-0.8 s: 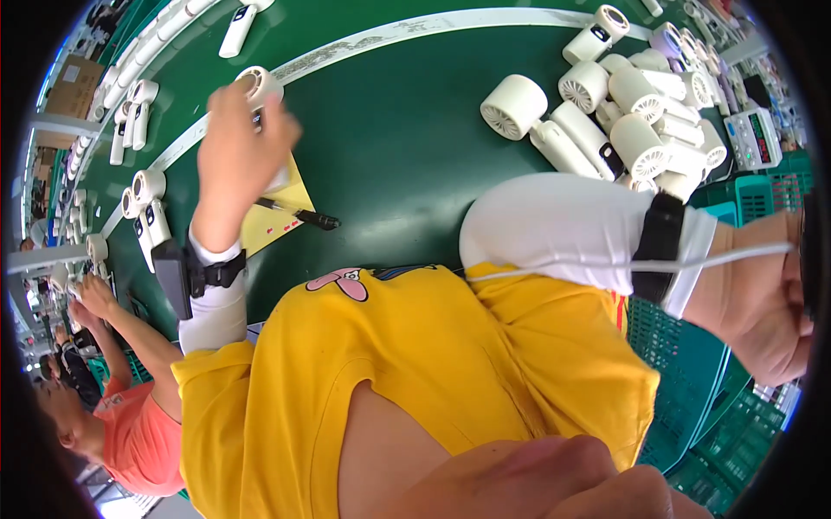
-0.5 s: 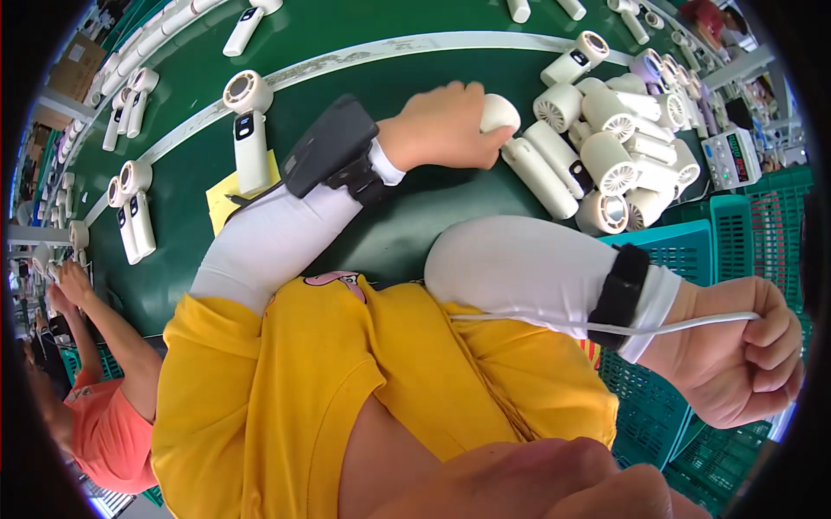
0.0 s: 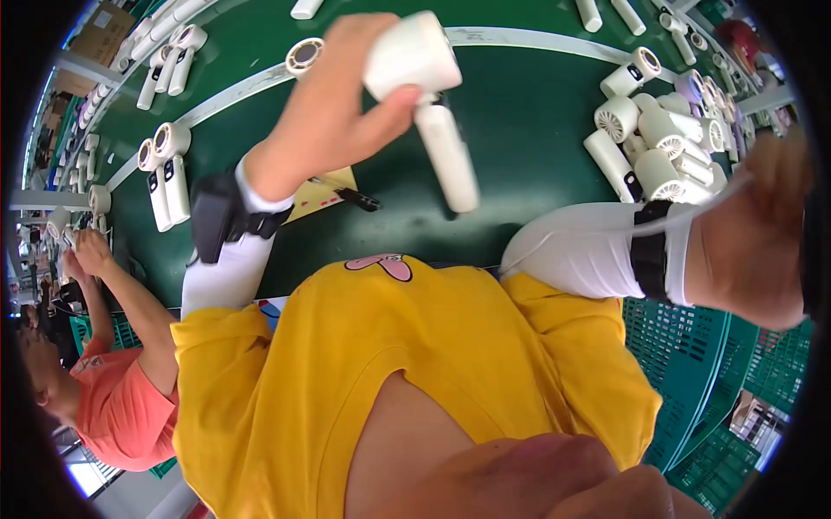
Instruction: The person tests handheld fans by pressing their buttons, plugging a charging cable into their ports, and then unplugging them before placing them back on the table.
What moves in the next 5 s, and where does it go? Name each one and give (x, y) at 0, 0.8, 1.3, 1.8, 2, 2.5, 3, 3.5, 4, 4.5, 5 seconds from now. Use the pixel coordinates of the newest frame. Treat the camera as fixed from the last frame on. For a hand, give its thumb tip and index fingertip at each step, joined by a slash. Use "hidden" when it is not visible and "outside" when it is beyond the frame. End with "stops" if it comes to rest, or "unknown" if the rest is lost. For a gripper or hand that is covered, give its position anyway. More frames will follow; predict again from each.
white handheld fan: (432, 110) (207, 47) (194, 53) (216, 54) (212, 58) (218, 60) (207, 67) (249, 49) (264, 35) (268, 45) (218, 104)
white charging cable: (591, 288) (355, 171) (343, 202) (330, 217) (323, 217) (319, 217) (322, 207) (340, 214) (362, 197) (366, 177) (429, 138)
left hand: (414, 92)/(403, 51) (190, 14)/outside (165, 7)/outside (189, 2)/outside (181, 4)/outside (178, 9)/outside (174, 44)/outside (225, 20)/outside (218, 5)/outside (215, 46)/(236, 38) (230, 133)/(247, 134)

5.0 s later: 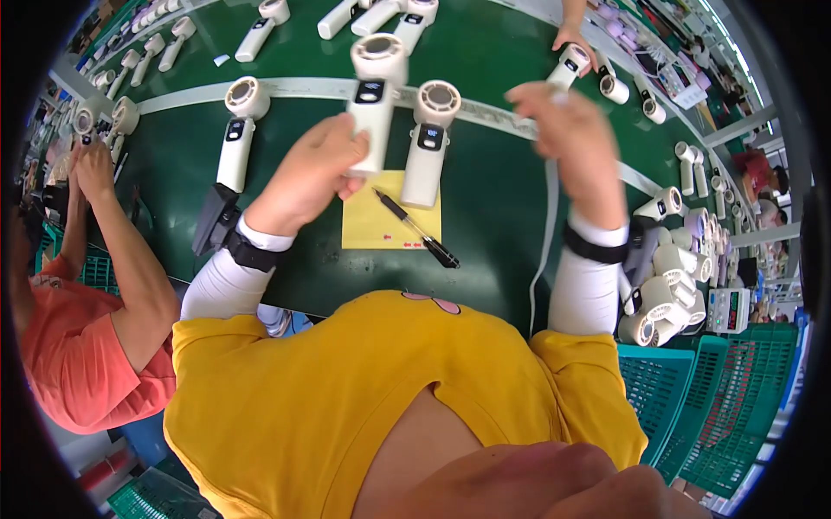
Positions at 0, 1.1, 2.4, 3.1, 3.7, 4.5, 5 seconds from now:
white handheld fan: (373, 99) (394, 117) stops
white handheld fan: (658, 206) (650, 188) (515, 76) (528, 112) (533, 118) (437, 101) (344, 121)
white charging cable: (548, 234) hidden (568, 203) (579, 213) (584, 207) (608, 226) (646, 317)
left hand: (374, 135)/(380, 143) (366, 146)/(358, 152) (516, 133)/(526, 90) (508, 154)/(533, 86) (520, 156)/(532, 90) (447, 154)/(457, 95) (344, 145)/(360, 108)
right hand: (533, 99)/(516, 105) (638, 178)/(646, 183) (625, 38)/(571, 38) (654, 59)/(602, 46) (674, 64)/(620, 18) (717, 109)/(674, 75) unknown

